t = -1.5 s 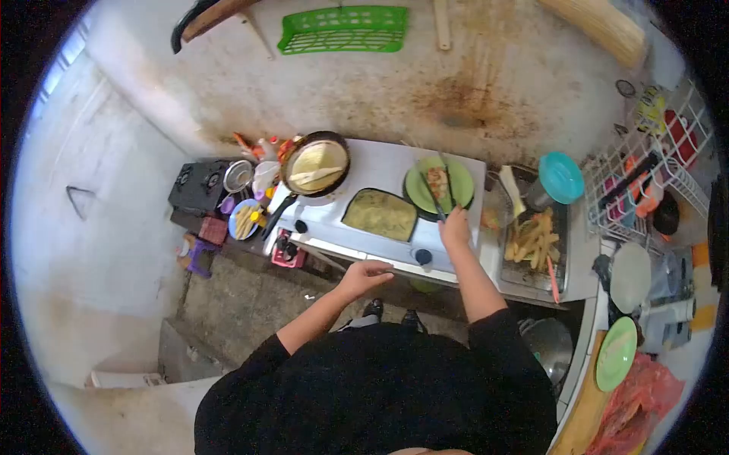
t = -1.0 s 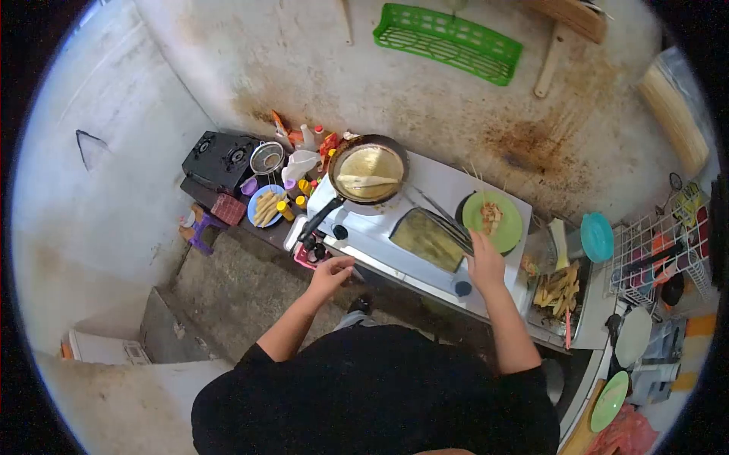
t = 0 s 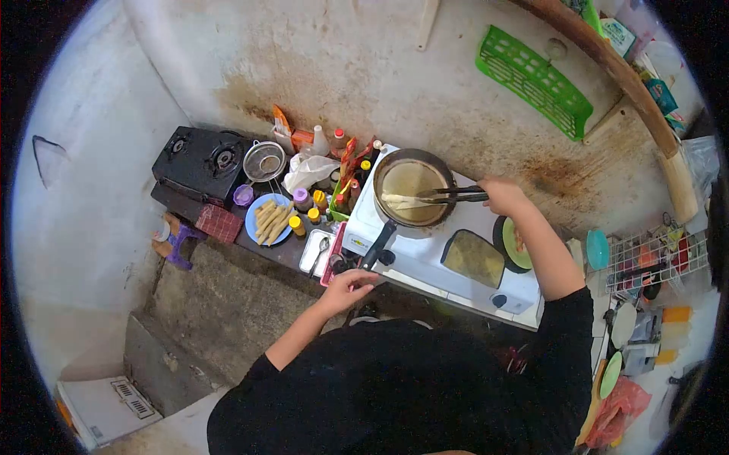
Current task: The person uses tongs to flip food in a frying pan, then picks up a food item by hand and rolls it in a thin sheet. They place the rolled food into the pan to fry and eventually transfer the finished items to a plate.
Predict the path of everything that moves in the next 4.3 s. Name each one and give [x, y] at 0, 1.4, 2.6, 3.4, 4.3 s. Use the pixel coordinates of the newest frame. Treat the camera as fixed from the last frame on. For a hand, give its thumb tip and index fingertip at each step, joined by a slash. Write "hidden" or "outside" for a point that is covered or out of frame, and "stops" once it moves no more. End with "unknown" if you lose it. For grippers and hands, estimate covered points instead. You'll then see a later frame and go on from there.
black metal tongs: [453, 195] [459, 198] [458, 210] [446, 214] [447, 208]
frying spring roll: [403, 198] [408, 186] [419, 190] [413, 186] [414, 187]
left hand: [371, 288]/[376, 277] [396, 298]/[398, 287] [398, 300]/[400, 288] [402, 300]/[405, 289] [374, 270]/[373, 255]
right hand: [490, 204]/[485, 190] [483, 217]/[486, 200] [476, 225]/[481, 228] [462, 242]/[469, 229] [462, 239]/[470, 221]

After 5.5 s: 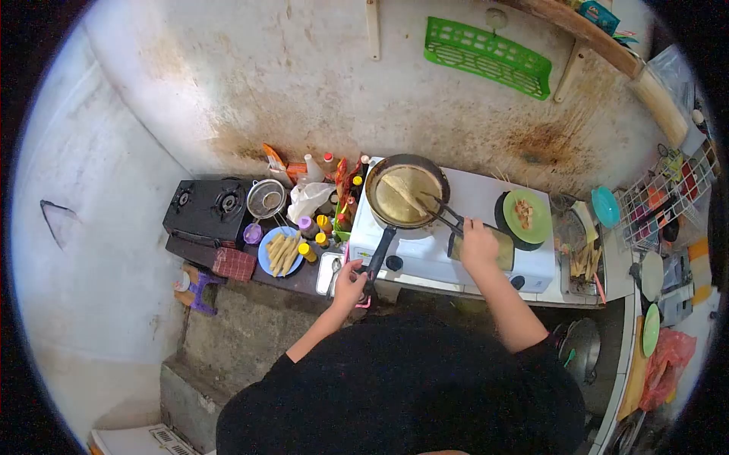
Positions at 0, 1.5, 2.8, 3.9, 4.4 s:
black metal tongs: [442, 213] [451, 230] [442, 210] [444, 225] [438, 228]
left hand: [365, 275]/[361, 263] [461, 251]/[459, 259] [360, 263]/[363, 265] [340, 270]/[343, 275] [341, 268]/[345, 274]
right hand: [468, 237]/[469, 221] [466, 259]/[460, 263] [457, 236]/[466, 228] [457, 251]/[469, 235] [452, 252]/[462, 240]

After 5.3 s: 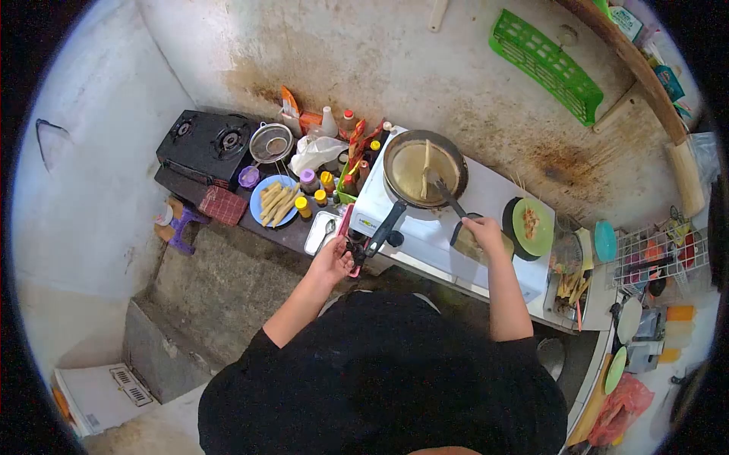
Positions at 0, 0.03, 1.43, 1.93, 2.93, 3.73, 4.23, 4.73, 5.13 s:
black metal tongs: [451, 201] [451, 201] [437, 208] [418, 204] [456, 207] [453, 192] [468, 193] [471, 203] [543, 238]
frying spring roll: [427, 159] [429, 160] [425, 163] [426, 161] [434, 165] [415, 167] [424, 182] stops
left hand: [341, 237]/[343, 240] [341, 236]/[343, 239] [344, 234]/[346, 240] [345, 235]/[348, 242] [343, 238]/[345, 243] [342, 233]/[343, 239] [339, 225]/[342, 229] [415, 274]/[422, 269] [460, 298]/[468, 296]
right hand: [463, 220]/[470, 227] [465, 220]/[470, 228] [452, 216]/[451, 229] [427, 210]/[427, 224] [475, 230]/[479, 223] [469, 214]/[483, 208] [482, 222]/[494, 216] [482, 233]/[481, 241] [539, 266]/[540, 273]

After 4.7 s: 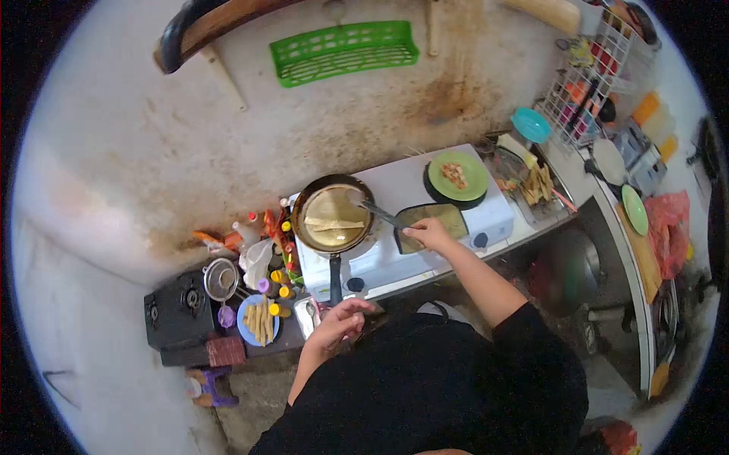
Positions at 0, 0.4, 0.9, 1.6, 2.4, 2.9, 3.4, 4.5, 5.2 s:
black metal tongs: [380, 213] [464, 183] [473, 187] [465, 182] [470, 187] stops
uncooked white spring roll: [634, 210] [634, 210] [634, 210] [634, 210] [634, 210] [628, 206] [633, 206] [603, 203] [560, 209]
left hand: [361, 317]/[367, 307] [414, 307]/[423, 297] [486, 270]/[489, 264] [485, 265]/[483, 260] [556, 226]/[556, 223] [624, 221]/[623, 220] [629, 205]/[626, 203] [608, 200]/[605, 198] [568, 206]/[565, 200]
right hand: [405, 231]/[412, 235] [479, 210]/[487, 213] [488, 208]/[502, 191] [482, 201]/[500, 179] [627, 222]/[632, 215] [632, 205]/[635, 205] [634, 202]/[631, 201] [612, 199]/[606, 194] [565, 196]/[563, 196]

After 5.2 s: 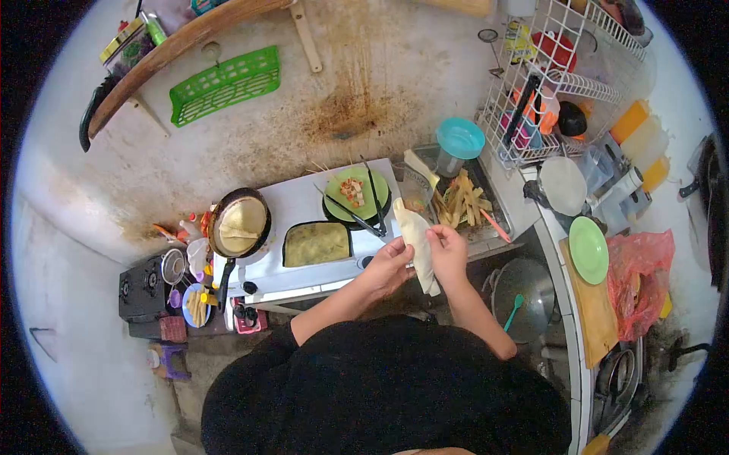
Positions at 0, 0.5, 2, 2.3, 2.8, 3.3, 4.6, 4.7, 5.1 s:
black metal tongs: [364, 208] [364, 208] [364, 208] [364, 208] [364, 208] [364, 208] [272, 237] [255, 246] [241, 242]
uncooked white spring roll: [417, 247] [414, 244] [346, 267] [324, 283] [341, 274] [366, 250] [188, 299] [183, 295] [179, 317]
left hand: [411, 247]/[419, 237] [408, 245]/[410, 239] [340, 280]/[350, 274] [317, 257]/[328, 255] [321, 236]/[331, 229] [371, 246]/[374, 243] [187, 296]/[190, 292] [181, 291]/[184, 288] [177, 313]/[179, 309]
right hand: [428, 231]/[429, 231] [421, 236]/[420, 236] [340, 262]/[341, 241] [318, 276]/[315, 266] [337, 265]/[336, 261] [374, 237]/[374, 236] [280, 260]/[279, 236] [261, 264]/[257, 240] [252, 256]/[247, 236]

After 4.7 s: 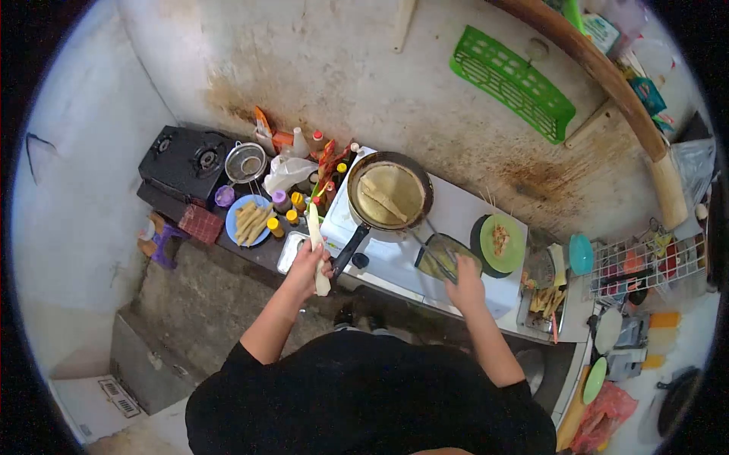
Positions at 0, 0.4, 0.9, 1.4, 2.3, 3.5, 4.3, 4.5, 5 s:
black metal tongs: [437, 250] [410, 229] [426, 225] [420, 226] [415, 230] [425, 222] [423, 219] [424, 220] [429, 219]
frying spring roll: [371, 192] [371, 192] [371, 192] [371, 192] [396, 217] [410, 227] stops
uncooked white spring roll: [318, 249] [292, 270] [288, 277] [288, 272] [291, 271] [307, 280] [312, 279] [312, 277] [310, 282]
left hand: [322, 245]/[325, 241] [296, 266]/[299, 261] [289, 271]/[292, 265] [288, 266]/[292, 260] [293, 266]/[296, 259] [309, 272]/[311, 270] [315, 271]/[316, 269] [314, 269]/[315, 268] [312, 275]/[313, 273]
right hand: [449, 280]/[461, 257] [432, 259]/[437, 236] [440, 244]/[443, 248] [439, 246]/[441, 248] [439, 254]/[440, 237] [448, 252]/[449, 235] [445, 248]/[445, 233] [450, 249]/[450, 235] [449, 245]/[452, 230]

